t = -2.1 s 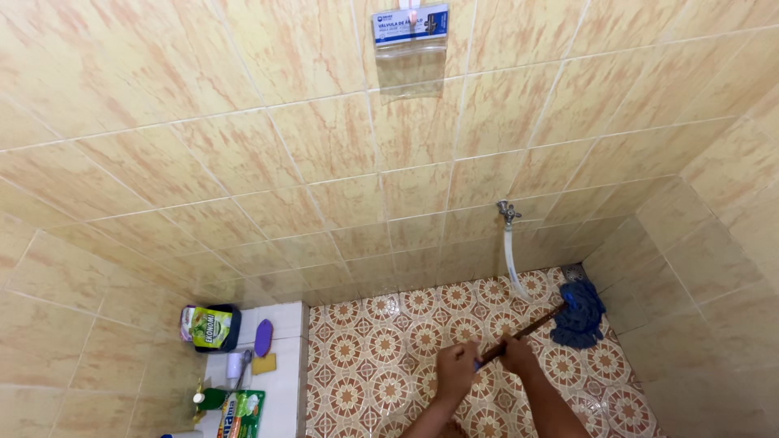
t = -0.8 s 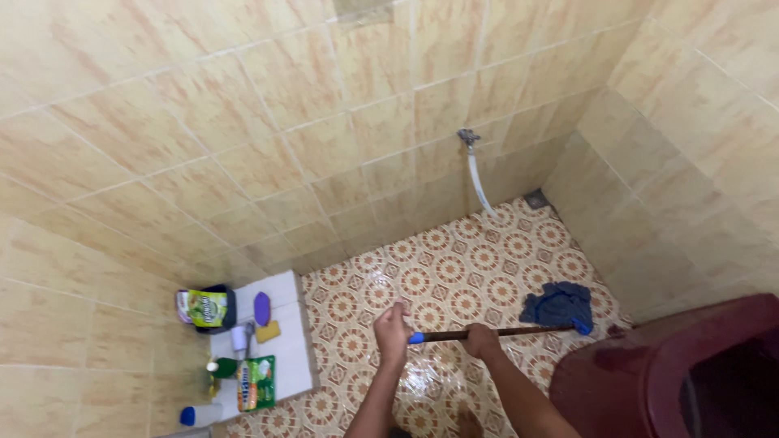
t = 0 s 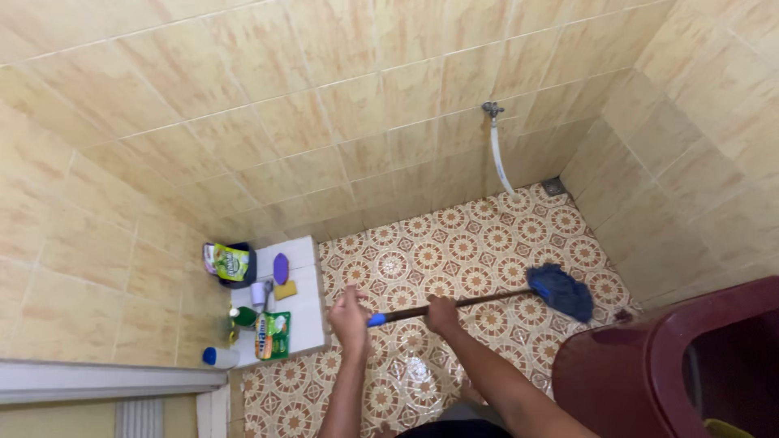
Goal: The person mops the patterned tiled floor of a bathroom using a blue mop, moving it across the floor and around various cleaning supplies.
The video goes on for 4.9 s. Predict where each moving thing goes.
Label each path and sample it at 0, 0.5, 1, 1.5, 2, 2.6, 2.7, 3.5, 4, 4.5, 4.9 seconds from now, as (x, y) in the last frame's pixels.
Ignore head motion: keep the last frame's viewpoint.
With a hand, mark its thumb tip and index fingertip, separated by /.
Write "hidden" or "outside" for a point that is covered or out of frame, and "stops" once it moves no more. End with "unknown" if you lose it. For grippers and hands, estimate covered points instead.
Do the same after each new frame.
blue mop with brown handle: (484, 299) (416, 283) (510, 226) (540, 220) (405, 250) (429, 211) (450, 203) (478, 242) (493, 285) (564, 264) (527, 239)
left hand: (353, 290)/(367, 298) (291, 289)/(307, 301) (427, 240)/(437, 249) (463, 232)/(471, 243) (274, 278)/(295, 286) (328, 214)/(345, 224) (355, 205)/(372, 216) (350, 246)/(366, 254) (376, 246)/(387, 257) (461, 238)/(471, 247) (397, 215)/(407, 218)
right hand: (426, 316)/(428, 306) (377, 307)/(378, 302) (471, 255)/(469, 252) (495, 255)/(501, 248) (361, 285)/(356, 268) (387, 244)/(393, 242) (409, 234)/(414, 229) (434, 265)/(438, 263) (445, 289)/(449, 288) (505, 280)/(519, 278) (469, 251)/(471, 247)

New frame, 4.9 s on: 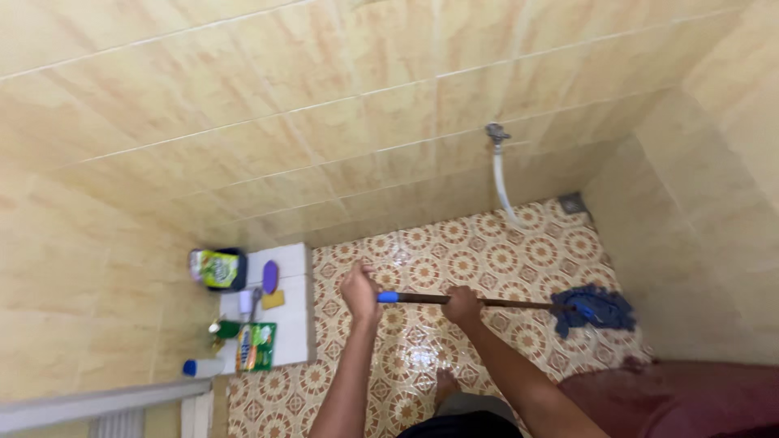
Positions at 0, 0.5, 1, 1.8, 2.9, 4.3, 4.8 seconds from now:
blue mop with brown handle: (506, 303) (390, 249) (395, 222) (435, 197) (505, 251) (480, 194) (559, 170)
left hand: (360, 265)/(372, 269) (237, 270)/(257, 280) (259, 218)/(274, 233) (331, 177)/(336, 183) (406, 168)/(411, 183) (397, 207)/(405, 221) (527, 183)/(523, 206)
right hand: (445, 299)/(448, 293) (349, 271)/(344, 256) (352, 242)/(354, 232) (393, 208)/(401, 210) (452, 239)/(459, 240) (441, 221)/(446, 214) (524, 202)/(524, 193)

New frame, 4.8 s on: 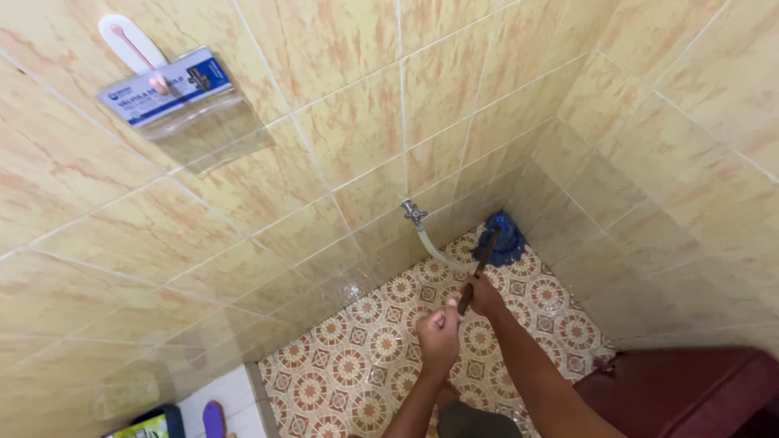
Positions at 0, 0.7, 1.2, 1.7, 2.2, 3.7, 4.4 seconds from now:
blue mop with brown handle: (482, 264) (436, 403) outside outside outside outside outside
left hand: (456, 307)/(459, 332) outside outside outside outside outside outside
right hand: (459, 291)/(456, 283) (385, 412)/(391, 407) outside outside outside outside/(433, 437) outside

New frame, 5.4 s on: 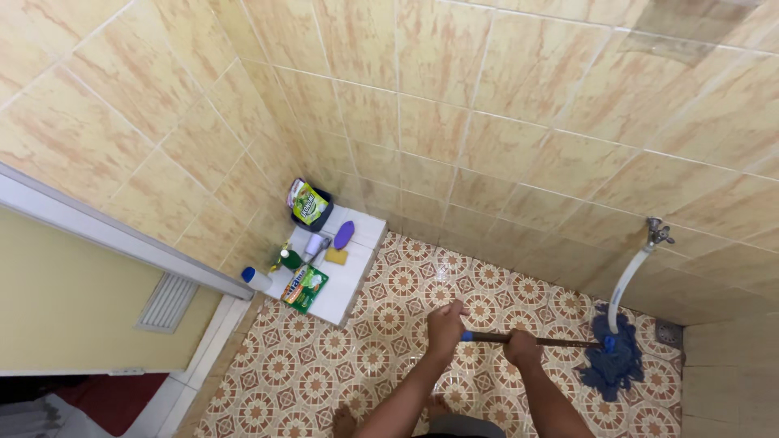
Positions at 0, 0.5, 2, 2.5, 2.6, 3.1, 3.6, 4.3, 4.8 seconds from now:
blue mop with brown handle: (554, 342) (479, 306) (567, 361) (508, 346) (470, 335) (301, 306) (356, 381) outside (269, 387)
left hand: (460, 304)/(468, 314) (351, 255)/(363, 266) (484, 299)/(484, 319) (400, 292)/(403, 304) (359, 275)/(363, 289) (154, 232)/(162, 252) (247, 295)/(253, 317) (282, 356)/(280, 377) (203, 224)/(198, 244)
right hand: (500, 339)/(504, 336) (424, 301)/(425, 298) (509, 351)/(516, 345) (452, 338)/(463, 328) (418, 324)/(430, 313) (270, 297)/(274, 295) (329, 352)/(334, 355) (352, 404)/(363, 404) (263, 325)/(271, 332)

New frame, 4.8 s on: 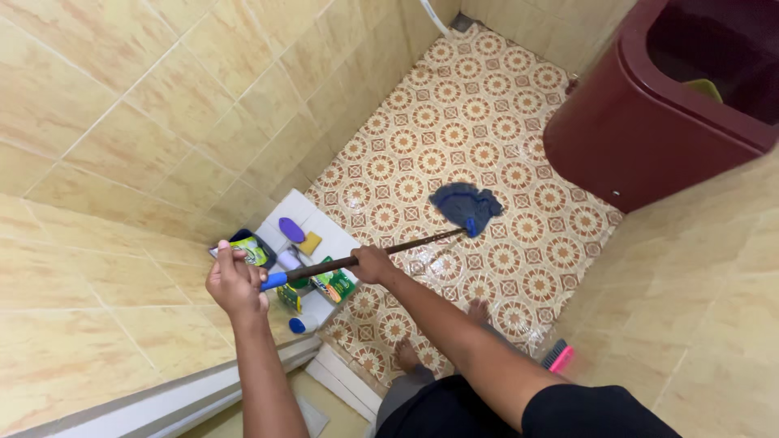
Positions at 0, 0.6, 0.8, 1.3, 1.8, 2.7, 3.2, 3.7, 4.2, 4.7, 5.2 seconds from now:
blue mop with brown handle: (398, 248) (533, 224) (559, 229) (484, 204) (439, 232) (550, 217) (479, 200) (456, 222) (539, 207) (501, 174) (432, 191)
left hand: (219, 246)/(240, 259) (430, 202)/(437, 220) (465, 206)/(474, 224) (332, 156)/(343, 173) (303, 159)/(310, 175) (454, 192)/(461, 206) (349, 144)/(357, 164) (334, 167)/(340, 182) (437, 159)/(444, 172) (367, 129)/(376, 145) (307, 168)/(315, 185)
right hand: (345, 268)/(354, 265) (482, 240)/(483, 239) (512, 244)/(513, 238) (429, 212)/(428, 214) (389, 232)/(394, 231) (501, 224)/(503, 225) (426, 206)/(428, 206) (408, 227)/(412, 229) (487, 213)/(497, 209) (442, 190)/(454, 167) (387, 203)/(392, 204)

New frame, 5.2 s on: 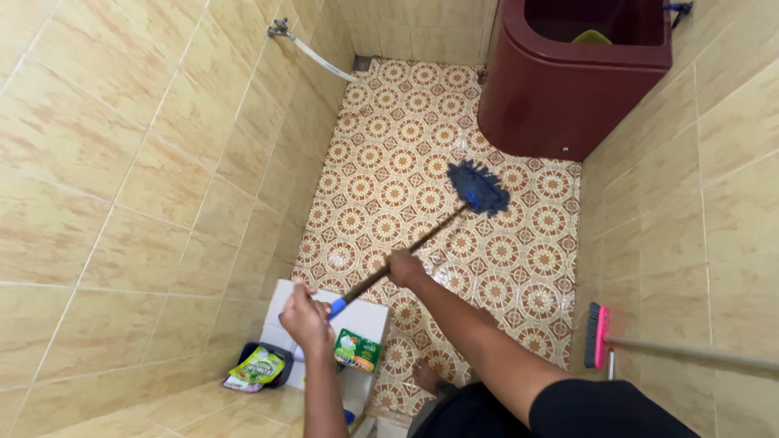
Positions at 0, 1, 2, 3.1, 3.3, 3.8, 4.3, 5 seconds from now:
blue mop with brown handle: (421, 242) (482, 196) (433, 107) (387, 42) (377, 74) (446, 114) (444, 104) (402, 100)
left hand: (297, 284)/(312, 296) (354, 228)/(366, 234) (378, 149)/(390, 159) (235, 49)/(264, 49) (214, 64)/(235, 70) (321, 70)/(330, 76) (308, 48)/(326, 60) (265, 16)/(275, 29)
right hand: (383, 269)/(387, 267) (442, 231)/(440, 227) (416, 159)/(414, 151) (367, 100)/(368, 97) (351, 121)/(358, 119) (414, 135)/(423, 134) (412, 133)/(420, 130) (365, 121)/(370, 126)

